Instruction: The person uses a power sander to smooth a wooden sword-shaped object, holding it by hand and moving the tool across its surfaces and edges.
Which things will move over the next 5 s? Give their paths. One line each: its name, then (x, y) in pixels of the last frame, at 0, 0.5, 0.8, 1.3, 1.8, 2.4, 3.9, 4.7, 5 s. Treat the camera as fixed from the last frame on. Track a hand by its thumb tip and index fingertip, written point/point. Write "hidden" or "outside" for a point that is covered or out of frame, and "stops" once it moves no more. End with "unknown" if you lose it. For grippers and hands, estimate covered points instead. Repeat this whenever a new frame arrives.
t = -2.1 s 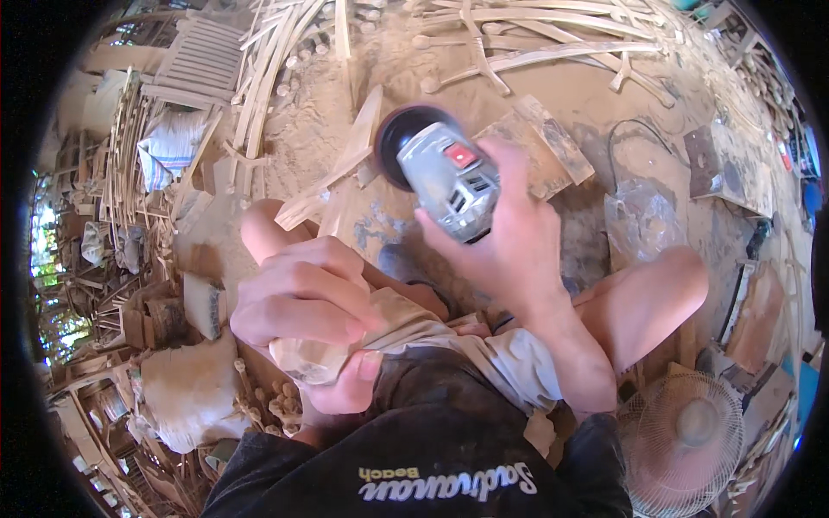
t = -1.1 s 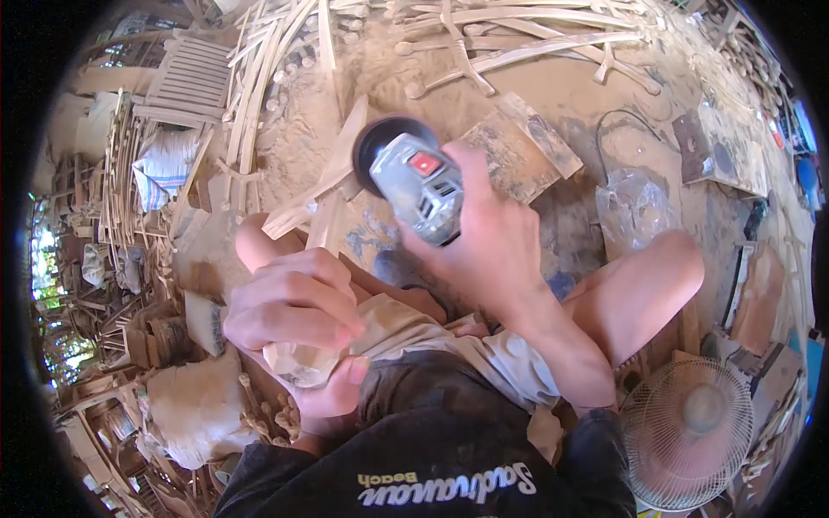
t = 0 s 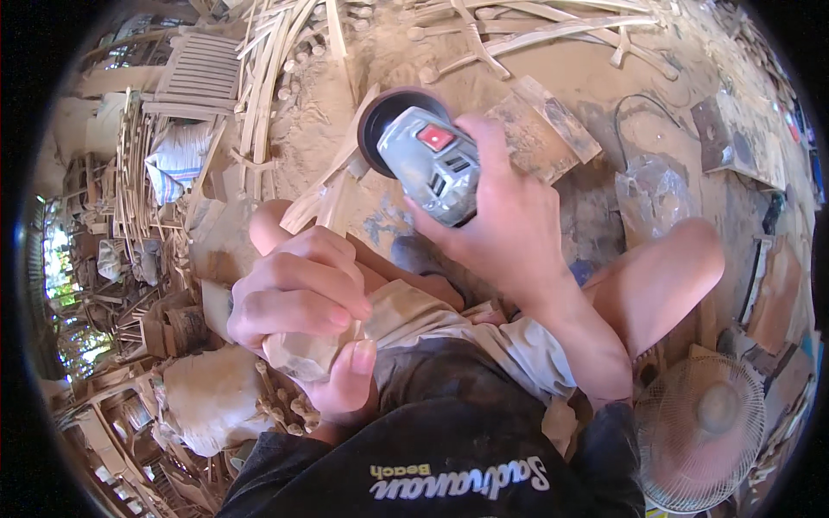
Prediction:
wooden sword: (343, 168) (346, 162) (353, 162) (284, 167) (314, 165) (328, 163) (308, 151) (325, 158) (330, 159)
angle grinder with sanding disc: (427, 161) (451, 147) (432, 150) (503, 115) (462, 154) (418, 187) (470, 165) (416, 194) (414, 193)
left hand: (372, 351)/(328, 313) (357, 344)/(308, 307) (361, 344)/(318, 306) (241, 351)/(215, 302) (321, 348)/(276, 273) (381, 315)/(343, 281) (342, 357)/(231, 264) (418, 270)/(305, 270) (420, 271)/(321, 264)
right hand: (425, 202)/(469, 126) (434, 187)/(487, 113) (429, 192)/(473, 116) (477, 146)/(539, 84) (439, 192)/(492, 108) (416, 234)/(439, 143) (452, 204)/(497, 125) (421, 238)/(441, 156) (415, 243)/(437, 151)

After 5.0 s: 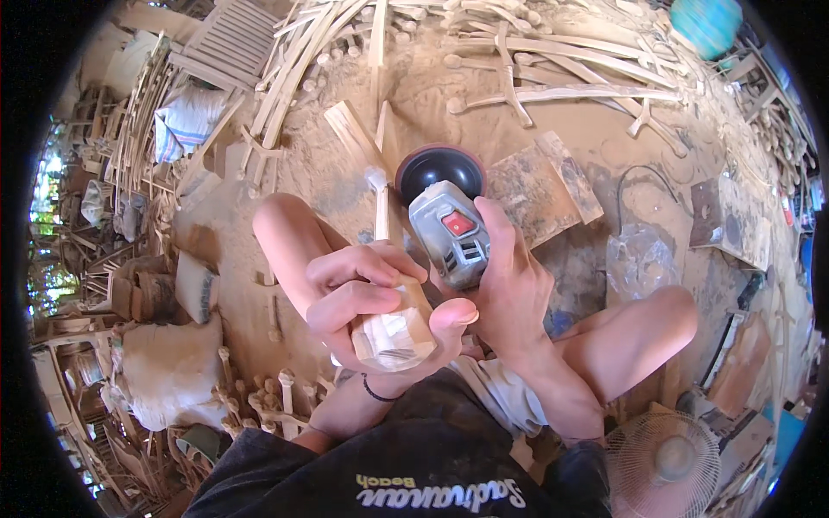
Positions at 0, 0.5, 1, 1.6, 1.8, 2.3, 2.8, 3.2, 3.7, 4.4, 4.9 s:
wooden sword: (377, 175) (392, 179) (386, 177) (357, 179) (345, 180) (395, 201) (429, 184) (480, 169) (497, 154) (394, 203) (397, 218)
angle grinder with sanding disc: (448, 229) (456, 220) (464, 218) (521, 217) (558, 211) (591, 219) (642, 217) (696, 252) (698, 265) (627, 239) (505, 239)
left hand: (475, 312)/(379, 287) (512, 323)/(410, 296) (510, 320)/(400, 295) (370, 325)/(301, 267) (311, 315)/(271, 275) (426, 314)/(420, 305) (488, 298)/(487, 289) (387, 156)/(386, 164) (468, 116)/(473, 121) (323, 167)/(336, 177) (327, 187)/(334, 198)
right hand: (435, 274)/(483, 197) (434, 267)/(492, 192) (442, 264)/(500, 188) (491, 246)/(555, 192) (524, 231)/(587, 189) (560, 224)/(613, 198) (617, 213)/(664, 203) (681, 237)/(712, 242) (684, 256)/(713, 261) (604, 236)/(648, 230) (483, 252)/(526, 225)

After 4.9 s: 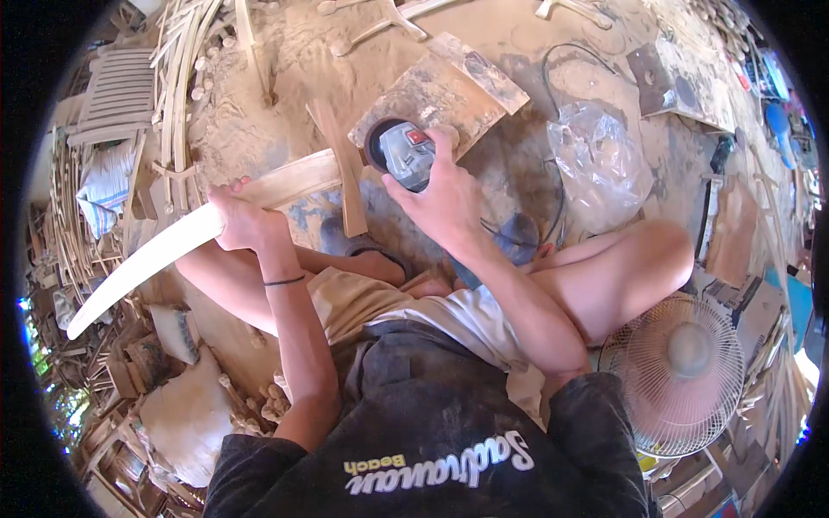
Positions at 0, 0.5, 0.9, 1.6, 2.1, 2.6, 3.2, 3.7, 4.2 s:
wooden sword: (278, 186) (281, 187) (281, 184) (251, 175) (255, 178) (258, 168) (236, 189) (244, 183) (245, 181)
angle grinder with sanding disc: (412, 158) (442, 157) (405, 158) (417, 149) (432, 145) (436, 142) (407, 148) (403, 147) (407, 156)
left hand: (215, 188)/(227, 194) (219, 189)/(225, 196) (219, 185)/(224, 192) (171, 184)/(182, 200) (169, 187)/(179, 204) (166, 184)/(174, 178) (141, 239)/(143, 228) (138, 239)/(137, 227) (133, 237)/(132, 225)
right hand: (392, 181)/(432, 135) (428, 176)/(468, 141) (397, 181)/(436, 139) (398, 168)/(442, 137) (412, 164)/(455, 131) (418, 160)/(462, 130) (390, 167)/(438, 135) (386, 171)/(438, 135) (390, 181)/(439, 146)

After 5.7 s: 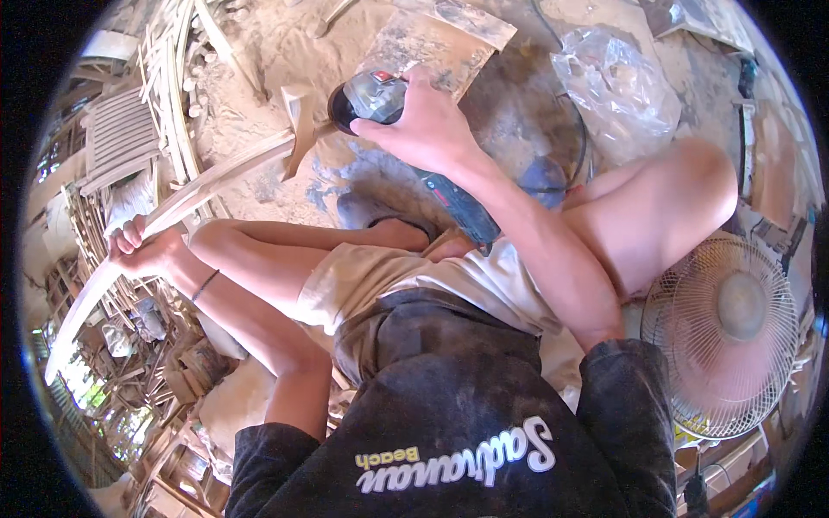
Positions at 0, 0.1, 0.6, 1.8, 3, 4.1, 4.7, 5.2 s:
wooden sword: (205, 186) (207, 186) (210, 179) (181, 88) (217, 54) (188, 52) (162, 111) hidden
angle grinder with sanding disc: (378, 102) (373, 106) (383, 106) (406, 102) (384, 83) (458, 42) (489, 10) (409, 100)
right hand: (361, 129)/(416, 86) (356, 134)/(409, 89) (374, 133)/(422, 89) (416, 158)/(416, 57) (387, 133)/(389, 39) (465, 94)/(471, 2) (492, 72)/outside (424, 160)/(435, 46)

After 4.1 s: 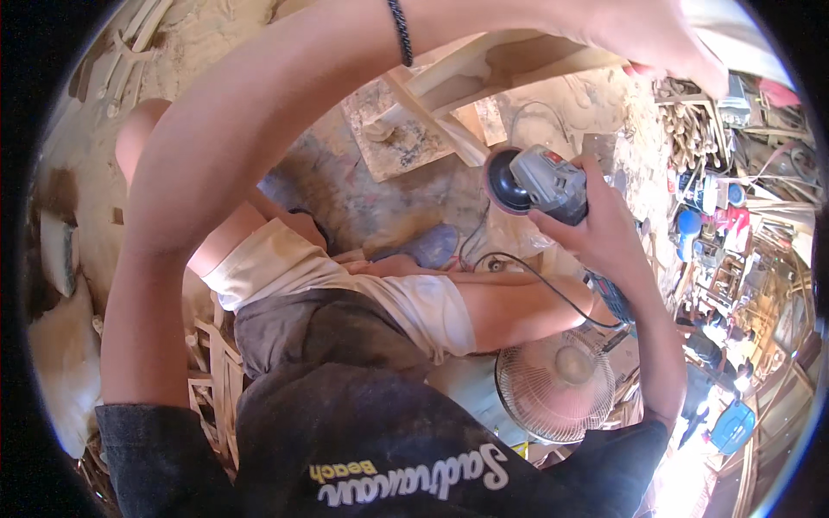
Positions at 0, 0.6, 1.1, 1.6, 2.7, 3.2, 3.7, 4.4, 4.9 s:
wooden sword: (538, 58) (499, 58) (658, 104) (665, 107) (512, 103) (506, 113) (482, 111) (627, 96) (629, 93)
angle grinder with sanding disc: (549, 185) (575, 188) (509, 192) (497, 180) (539, 200) (499, 178) (570, 217) (473, 180) (485, 168)
left hand: (721, 82)/(716, 62) (724, 51)/(706, 25) (692, 198)/(696, 123) (687, 200)/(682, 120) (686, 106)/(686, 59) (682, 115)/(691, 72) (727, 107)/(701, 71) (671, 175)/(685, 140) (669, 167)/(678, 132)
right hand: (535, 214)/(569, 172) (555, 216)/(593, 180) (500, 233)/(542, 178) (489, 215)/(520, 149) (528, 231)/(568, 188) (491, 218)/(539, 170) (553, 247)/(596, 208) (467, 219)/(511, 155) (481, 199)/(528, 142)

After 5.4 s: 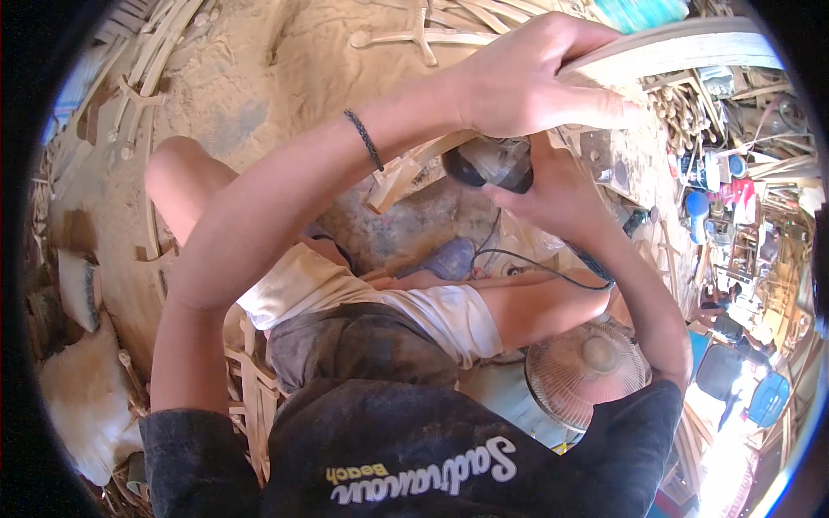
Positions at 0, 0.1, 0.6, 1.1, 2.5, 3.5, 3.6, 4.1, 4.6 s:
wooden sword: (580, 73) (568, 45) (439, 126) (593, 60) (467, 125) (468, 125) (464, 122) (464, 116) (471, 120)
angle grinder with sanding disc: (496, 161) (509, 152) (500, 189) (481, 180) (494, 166) (488, 171) (495, 164) (506, 150) (503, 143)
left hand: (659, 120)/(652, 100) (653, 87)/(640, 71) (618, 61)/(604, 58) (646, 95)/(642, 87) (641, 82)/(632, 83) (641, 80)/(632, 85) (637, 74)/(632, 78) (629, 64)/(595, 68) (613, 53)/(579, 53)
right hand: (494, 191)/(533, 139) (505, 186)/(546, 140) (497, 225)/(531, 176) (479, 217)/(509, 161) (493, 199)/(527, 142) (489, 206)/(518, 149) (494, 199)/(527, 141) (504, 182)/(539, 129) (503, 174)/(541, 125)

